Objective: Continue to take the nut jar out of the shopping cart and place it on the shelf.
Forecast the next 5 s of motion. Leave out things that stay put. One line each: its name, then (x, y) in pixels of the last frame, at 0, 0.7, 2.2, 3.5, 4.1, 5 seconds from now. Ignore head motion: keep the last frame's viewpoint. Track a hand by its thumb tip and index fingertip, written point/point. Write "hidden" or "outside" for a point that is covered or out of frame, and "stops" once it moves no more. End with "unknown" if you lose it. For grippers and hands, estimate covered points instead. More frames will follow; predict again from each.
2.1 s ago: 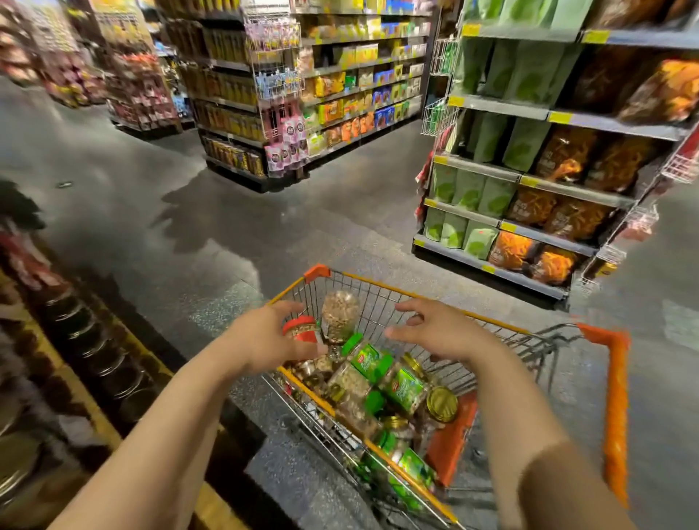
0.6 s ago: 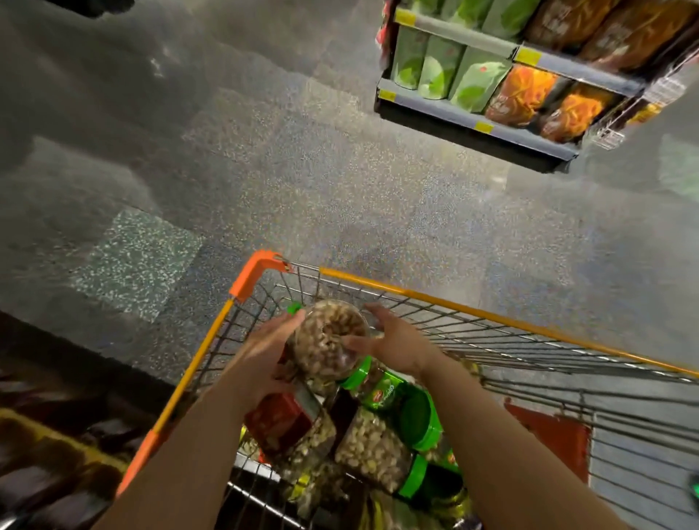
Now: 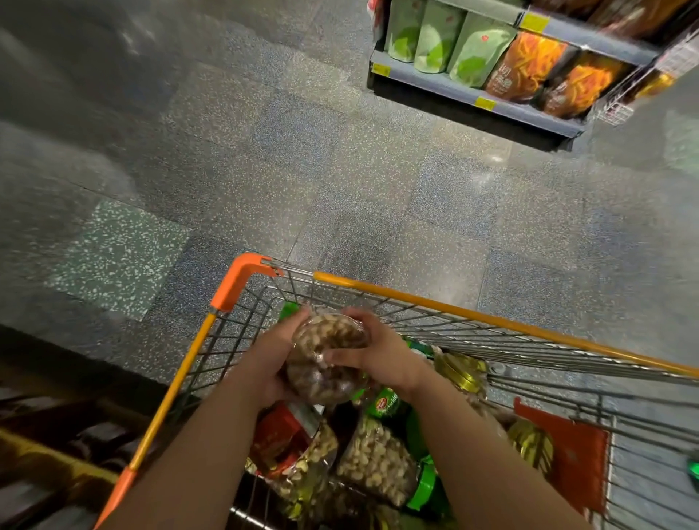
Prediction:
red-lidded pistachio jar with green label: (325, 357) (373, 454) hidden hidden hidden hidden
left hand: (314, 305)/(334, 334) (384, 412)/(360, 368) unknown
right hand: (320, 360)/(338, 315) (404, 386)/(401, 408) unknown

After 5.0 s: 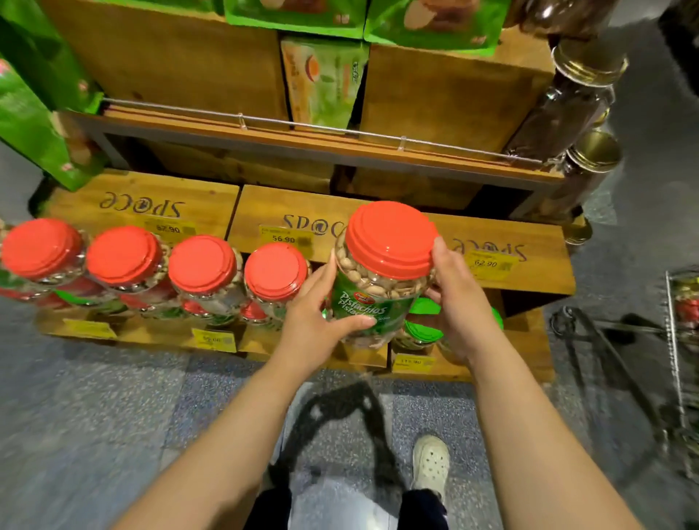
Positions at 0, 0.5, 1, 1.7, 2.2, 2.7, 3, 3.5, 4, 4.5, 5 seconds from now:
red-lidded pistachio jar with green label: (379, 273) (363, 290) (353, 290) (351, 287) (351, 283) (351, 283) (351, 283) (351, 283) (351, 283) hidden hidden
left hand: (375, 319)/(332, 248) (356, 329)/(322, 278) (344, 323)/(323, 285) (347, 324)/(321, 281) (361, 339)/(312, 291) (474, 374)/(427, 302) (559, 432)/(512, 329) outside unknown
right hand: (431, 232)/(416, 249) (389, 282)/(390, 282) (372, 292)/(378, 278) (369, 292)/(377, 277) (376, 290)/(395, 282) (499, 360)/(508, 336) (586, 430)/(593, 379) outside unknown

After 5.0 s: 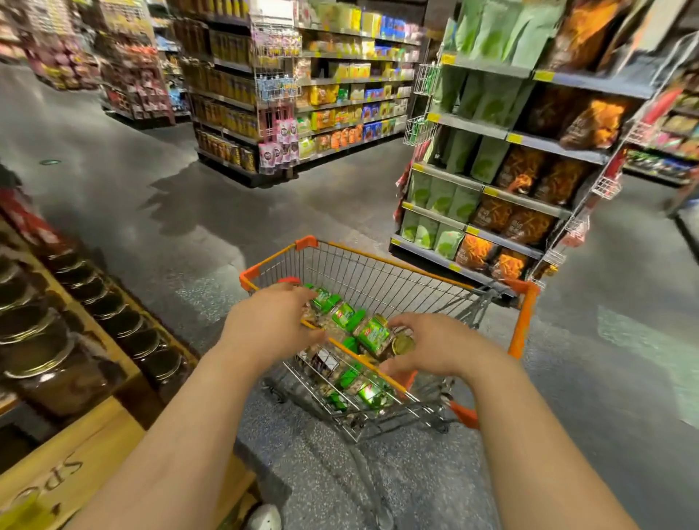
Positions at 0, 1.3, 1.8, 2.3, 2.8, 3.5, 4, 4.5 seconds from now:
red-lidded nut jar with red label: (291, 297) (291, 297) (296, 298) (292, 306) (294, 304) (313, 283) (314, 248) (287, 217)
left hand: (335, 330)/(318, 287) (303, 275)/(288, 256) (301, 294)/(285, 277) (299, 294)/(282, 277) (306, 288)/(285, 278) (319, 266)/(298, 247) (322, 230)/(300, 191) (293, 194)/(263, 165)
right hand: (378, 371)/(384, 320) (326, 286)/(333, 269) (308, 302)/(318, 285) (297, 309)/(309, 296) (295, 300)/(307, 295) (308, 277)/(322, 264) (311, 265)/(319, 232) (284, 239)/(300, 199)

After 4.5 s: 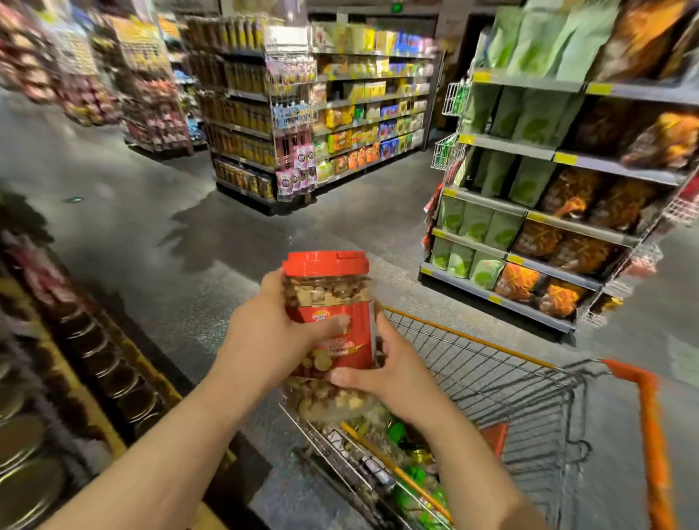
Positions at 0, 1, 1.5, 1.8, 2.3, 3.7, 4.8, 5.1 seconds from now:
red-lidded nut jar with red label: (330, 333) outside hidden hidden hidden outside outside outside
right hand: (332, 383)/(350, 317) outside unknown

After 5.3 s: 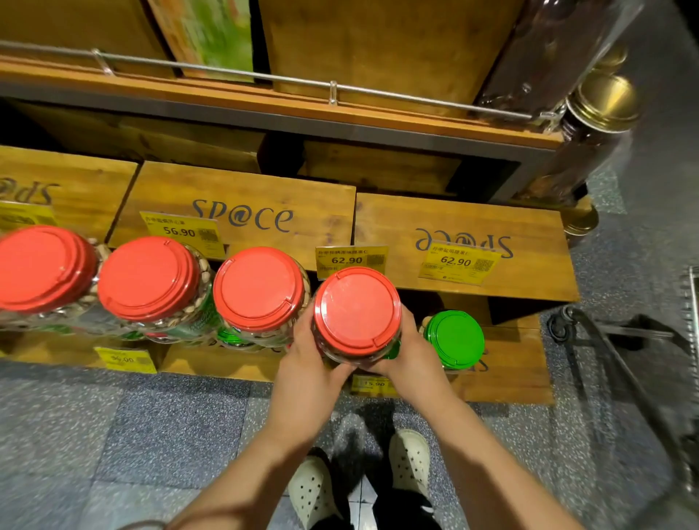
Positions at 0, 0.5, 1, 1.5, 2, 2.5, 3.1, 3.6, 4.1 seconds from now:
left hand: (357, 363)/(312, 298) (360, 371)/(299, 291) (364, 408)/(301, 304) outside/(372, 343) unknown
right hand: (355, 363)/(387, 294) (365, 369)/(408, 293) (392, 415)/(445, 321) (552, 514)/(596, 320) unknown

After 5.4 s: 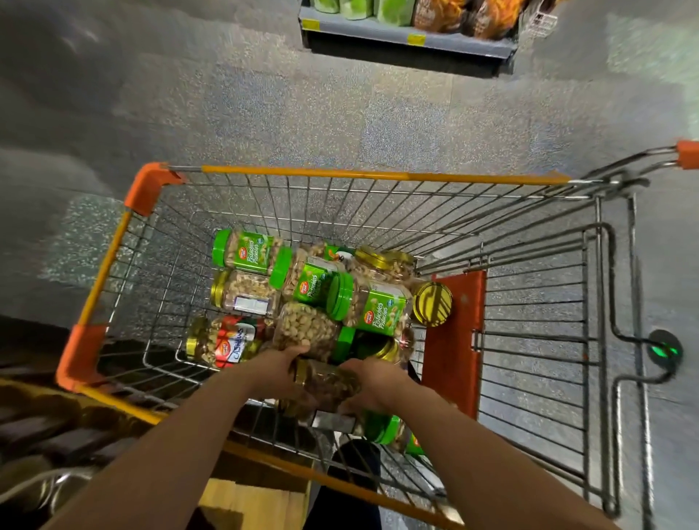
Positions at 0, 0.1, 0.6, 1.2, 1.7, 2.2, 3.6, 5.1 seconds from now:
gold-lidded nut jar with white label: (323, 392) (323, 391) (322, 388) (327, 390) outside hidden hidden hidden
left hand: (319, 406)/(307, 344) (317, 406)/(306, 348) (315, 400)/(309, 353) (328, 403)/(301, 336) outside/(269, 458) unknown
right hand: (339, 408)/(341, 367) (338, 406)/(340, 367) (327, 403)/(337, 362) (335, 413)/(344, 346) outside/(379, 457) unknown

